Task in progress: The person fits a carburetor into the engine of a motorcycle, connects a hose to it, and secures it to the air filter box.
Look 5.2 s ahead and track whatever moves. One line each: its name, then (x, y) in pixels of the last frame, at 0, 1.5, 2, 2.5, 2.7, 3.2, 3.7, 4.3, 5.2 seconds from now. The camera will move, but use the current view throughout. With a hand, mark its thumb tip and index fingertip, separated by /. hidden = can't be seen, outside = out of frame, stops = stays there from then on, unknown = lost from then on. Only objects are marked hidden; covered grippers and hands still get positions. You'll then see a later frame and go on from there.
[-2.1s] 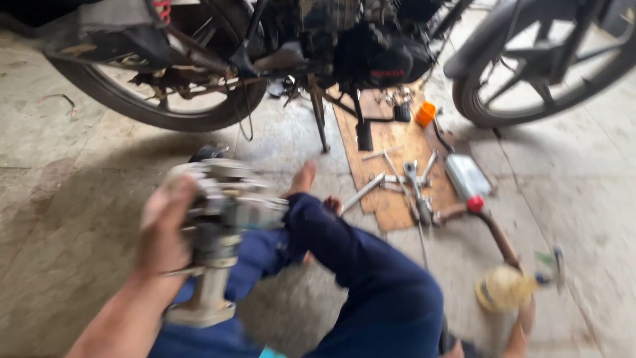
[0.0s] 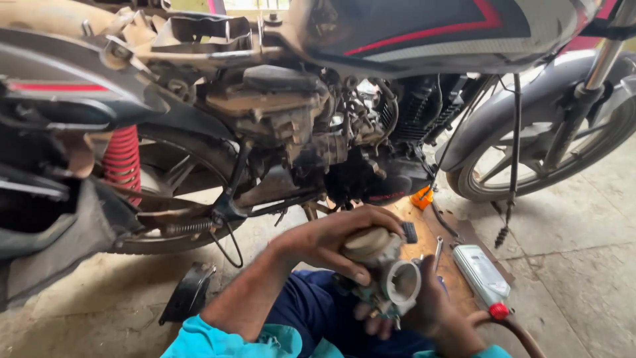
metal carburetor: (383, 273) (311, 235) (306, 240) (302, 245) (314, 221) (332, 199) (346, 187) (354, 181) (363, 197)
grey rubber hose: hidden (391, 125) (391, 125) (391, 125) (392, 137) (394, 142) (390, 139) (393, 135) hidden
left hand: (367, 281)/(397, 225) (293, 238)/(286, 216) unknown
right hand: (438, 260)/(366, 279) (384, 198)/(380, 183) (378, 166)/(392, 138) (409, 152)/(401, 148) (388, 151)/(383, 144) (381, 154)/(380, 149) (395, 145)/(391, 139) (394, 142)/(389, 136) (382, 134)/(375, 128)

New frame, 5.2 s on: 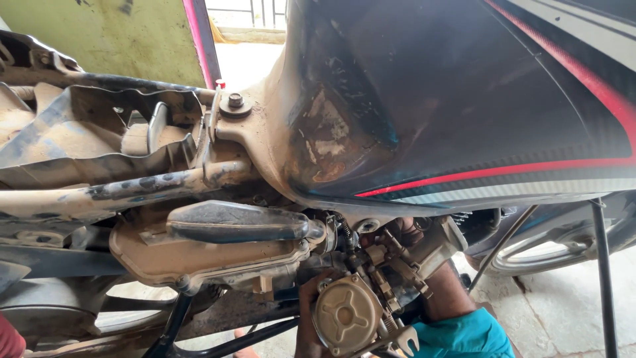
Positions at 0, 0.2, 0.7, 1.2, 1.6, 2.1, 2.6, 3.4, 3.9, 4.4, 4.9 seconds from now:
metal carburetor: (370, 296) (366, 297) (351, 321) (357, 329) (370, 335) (363, 336) (361, 340) (362, 339) (369, 342) (370, 342) (358, 335)
grey rubber hose: hidden hidden (424, 250) (437, 268) (429, 279) hidden hidden hidden hidden hidden hidden
left hand: (329, 299)/(325, 275) (337, 306)/(325, 272) outside/(304, 305) outside/(307, 309) outside/(329, 303) outside/(324, 306) outside/(323, 305) (365, 357)/(332, 308) (368, 355)/(333, 308) (372, 353)/(335, 305) (369, 350)/(328, 300)
right hand: (399, 213)/(388, 201) (390, 220)/(379, 206) (434, 268)/(405, 255) (437, 287)/(419, 279) (464, 315)/(450, 291) (368, 270)/(354, 250) (357, 257)/(352, 236) (356, 280)/(353, 257) (359, 284)/(355, 260) (360, 288)/(359, 269) (372, 288)/(380, 285)

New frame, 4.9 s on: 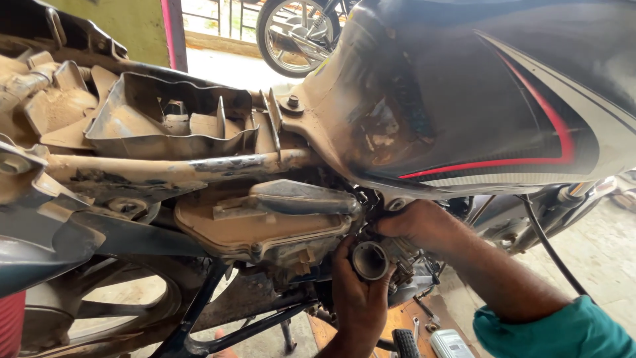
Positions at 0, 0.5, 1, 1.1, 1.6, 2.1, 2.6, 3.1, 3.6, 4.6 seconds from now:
left hand: (391, 265)/(352, 239) (389, 262)/(353, 235) (390, 266)/(355, 237) (389, 265)/(354, 236) (398, 270)/(364, 221) (402, 272)/(369, 223) (401, 267)/(366, 224) (403, 267)/(369, 221) (402, 266)/(371, 222) (399, 264)/(364, 221)
right hand: (384, 230)/(386, 232) (386, 237)/(386, 234) (380, 238)/(381, 227) (378, 237)/(383, 226) (376, 232)/(381, 223) (379, 226)/(381, 214) (380, 232)/(381, 223) (377, 230)/(387, 233) (384, 226)/(387, 219) (379, 231)/(386, 231)

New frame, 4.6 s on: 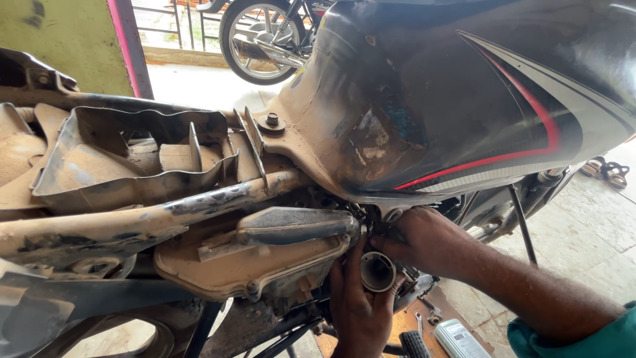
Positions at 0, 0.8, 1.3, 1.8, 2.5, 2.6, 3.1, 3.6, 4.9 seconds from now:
right hand: (378, 246)/(385, 244) (379, 238)/(386, 238) (376, 245)/(385, 239) (374, 242)/(388, 244) (385, 245)/(384, 231) (385, 245)/(385, 232) (377, 242)/(393, 247) (371, 242)/(382, 239) (369, 239)/(369, 226)

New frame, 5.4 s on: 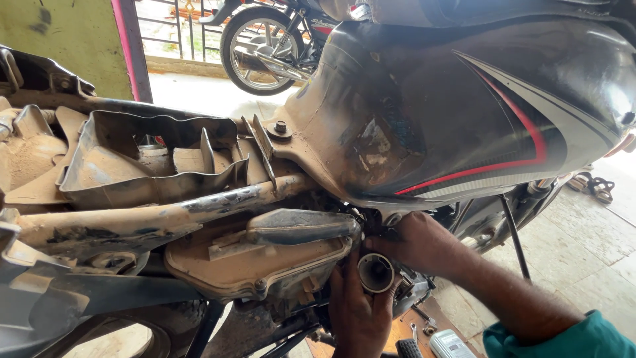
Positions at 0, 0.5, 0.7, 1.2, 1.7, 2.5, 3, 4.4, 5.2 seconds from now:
metal carburetor: (379, 271) (386, 270) (381, 271) (388, 266) (392, 264) (393, 262) (396, 265) (395, 264) (393, 261)
grey rubber hose: hidden hidden hidden (400, 230) (413, 230) (412, 227) (415, 227) (412, 225) (410, 220)
left hand: (400, 279)/(355, 244) (400, 295)/(351, 246) (397, 302)/(347, 253) (406, 283)/(362, 256) (396, 278)/(369, 255) (398, 279)/(369, 251) (400, 281)/(372, 252) (400, 281)/(372, 252) (404, 277)/(369, 252)
right hand: (370, 244)/(371, 233) (373, 237)/(379, 232) (374, 238)/(379, 231) (385, 241)/(389, 237) (393, 238)/(404, 238) (396, 237)/(400, 237) (392, 236)/(400, 230) (396, 236)/(392, 232) (396, 232)/(390, 230)

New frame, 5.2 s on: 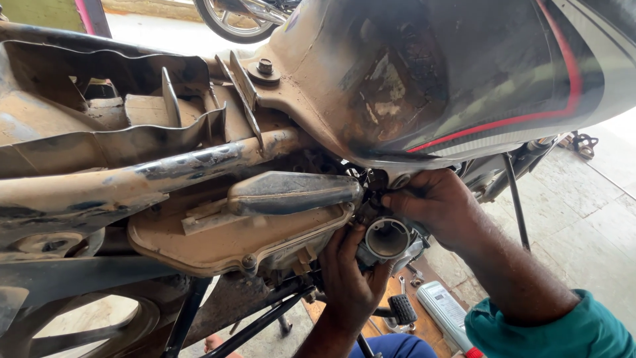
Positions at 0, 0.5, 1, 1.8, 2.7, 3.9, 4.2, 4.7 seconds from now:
left hand: (398, 254)/(359, 228) (399, 255)/(358, 229) (401, 251)/(359, 226) (410, 255)/(374, 200) (405, 254)/(352, 213) (406, 238)/(371, 205) (402, 232)/(365, 200) (400, 237)/(360, 206)
right hand: (389, 204)/(383, 202) (390, 209)/(388, 210) (387, 210)/(389, 208) (388, 206)/(390, 204) (380, 205)/(385, 208) (386, 206)/(396, 201) (390, 203)/(400, 202) (388, 207)/(388, 199)

